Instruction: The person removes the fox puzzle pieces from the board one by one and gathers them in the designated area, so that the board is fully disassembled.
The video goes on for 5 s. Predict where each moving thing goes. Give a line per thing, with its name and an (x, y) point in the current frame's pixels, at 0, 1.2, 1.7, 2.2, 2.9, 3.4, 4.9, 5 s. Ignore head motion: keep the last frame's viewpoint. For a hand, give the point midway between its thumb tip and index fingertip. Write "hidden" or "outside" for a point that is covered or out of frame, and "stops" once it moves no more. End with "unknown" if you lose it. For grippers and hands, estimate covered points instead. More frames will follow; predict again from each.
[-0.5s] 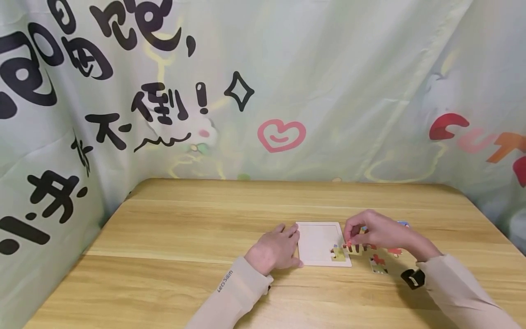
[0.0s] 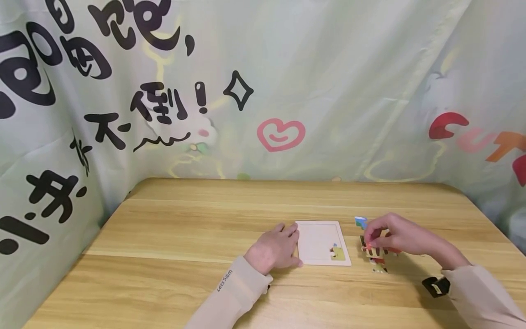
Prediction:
puzzle piece with dark fox legs: (374, 252) (401, 265) stops
yellow-green corner puzzle piece: (338, 253) (338, 253) (338, 253) (338, 253) (338, 253) (337, 253) (367, 248) (371, 249)
right hand: (374, 247) (401, 259) (385, 246) (356, 245) (341, 249) (340, 249) (370, 245) (375, 245)

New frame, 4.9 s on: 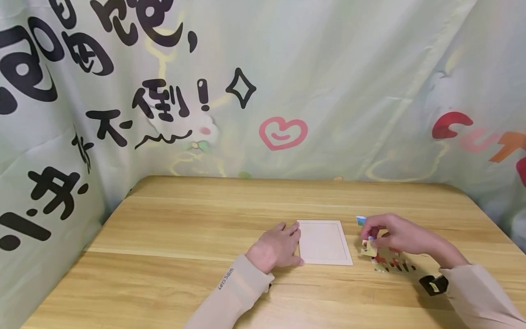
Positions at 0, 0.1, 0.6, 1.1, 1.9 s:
yellow-green corner puzzle piece: (369, 248) (373, 249) (401, 253) (419, 260) hidden
right hand: (372, 244) (377, 245) (404, 249) (421, 254) unknown

